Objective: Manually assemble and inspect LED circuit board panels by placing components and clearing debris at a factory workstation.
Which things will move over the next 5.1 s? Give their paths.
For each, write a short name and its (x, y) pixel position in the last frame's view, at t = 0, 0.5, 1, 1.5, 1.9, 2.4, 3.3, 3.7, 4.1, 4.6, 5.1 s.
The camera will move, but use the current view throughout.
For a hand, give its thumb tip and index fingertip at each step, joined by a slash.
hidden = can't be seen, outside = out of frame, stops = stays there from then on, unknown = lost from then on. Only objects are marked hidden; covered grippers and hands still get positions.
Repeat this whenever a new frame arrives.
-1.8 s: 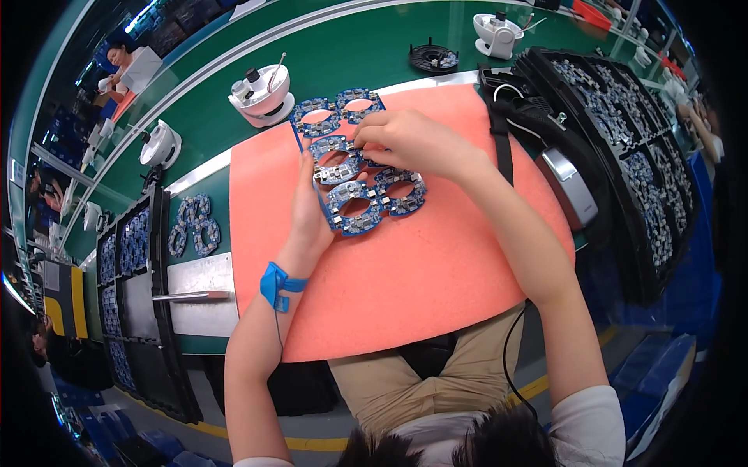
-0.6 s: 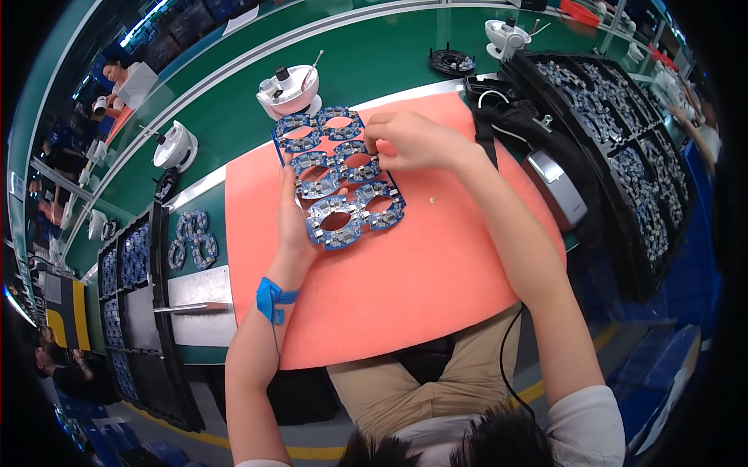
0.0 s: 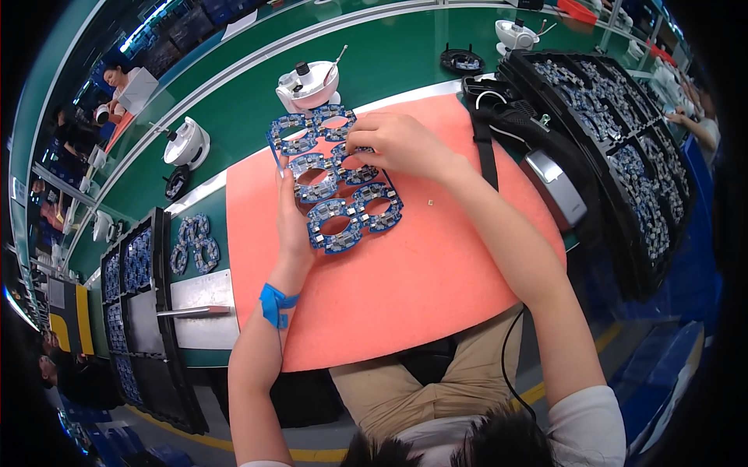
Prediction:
blue circuit board panel: (334, 176) (333, 175) (333, 174) (333, 174) (332, 176) (328, 175) (306, 169) stops
left hand: (285, 169)/(293, 149) (289, 171)/(292, 148) (288, 169)/(292, 146) (291, 172)/(291, 150) (291, 172)/(288, 149) (287, 174)/(288, 151) (271, 173)/(278, 156) (269, 172)/(265, 154) stops
right hand: (357, 157)/(358, 147) (346, 165)/(346, 152) (362, 149)/(352, 140) (361, 149)/(355, 146) (361, 153)/(353, 149) (365, 168)/(361, 161) (350, 193)/(341, 187) (344, 198)/(337, 190) (336, 206)/(329, 197) (318, 224)/(311, 219) (321, 234)/(313, 226)

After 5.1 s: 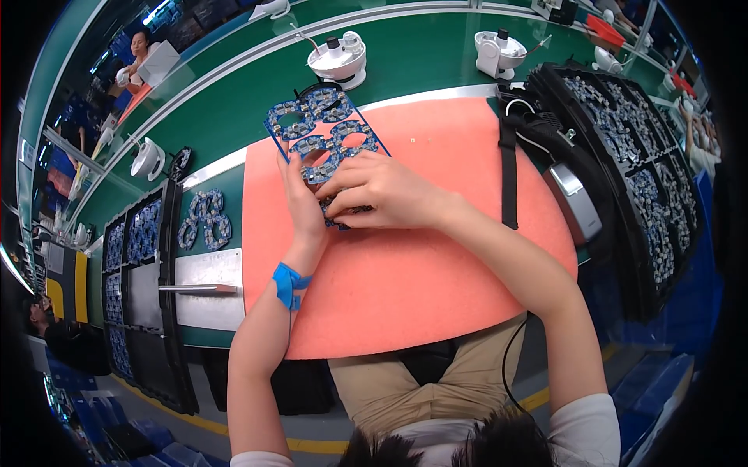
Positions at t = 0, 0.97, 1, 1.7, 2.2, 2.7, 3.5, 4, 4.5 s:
left hand: (291, 154)/(291, 133) (295, 153)/(291, 134) (295, 153)/(292, 134) (293, 157)/(291, 135) (290, 158)/(295, 138) (291, 154)/(316, 138) (289, 154)/(306, 137) (282, 156)/(299, 140) (291, 152)/(297, 136)
right hand: (345, 221)/(339, 212) (379, 196)/(377, 186) (382, 194)/(380, 184) (402, 172)/(394, 161) (394, 178)/(390, 165) (393, 183)/(385, 176) (385, 185)/(387, 170) (386, 188)/(383, 177) (387, 190)/(380, 187)

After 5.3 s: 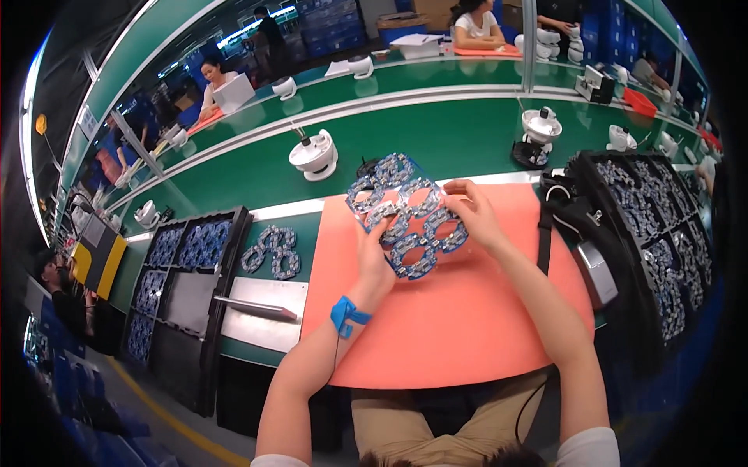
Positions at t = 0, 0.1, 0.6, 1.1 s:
left hand: (383, 218)/(376, 202) (381, 220)/(371, 203) (364, 208)/(393, 199) (358, 211)/(385, 211)
right hand: (445, 199)/(444, 188) (442, 195)/(433, 186) (456, 182)/(435, 177) (456, 185)/(448, 171)

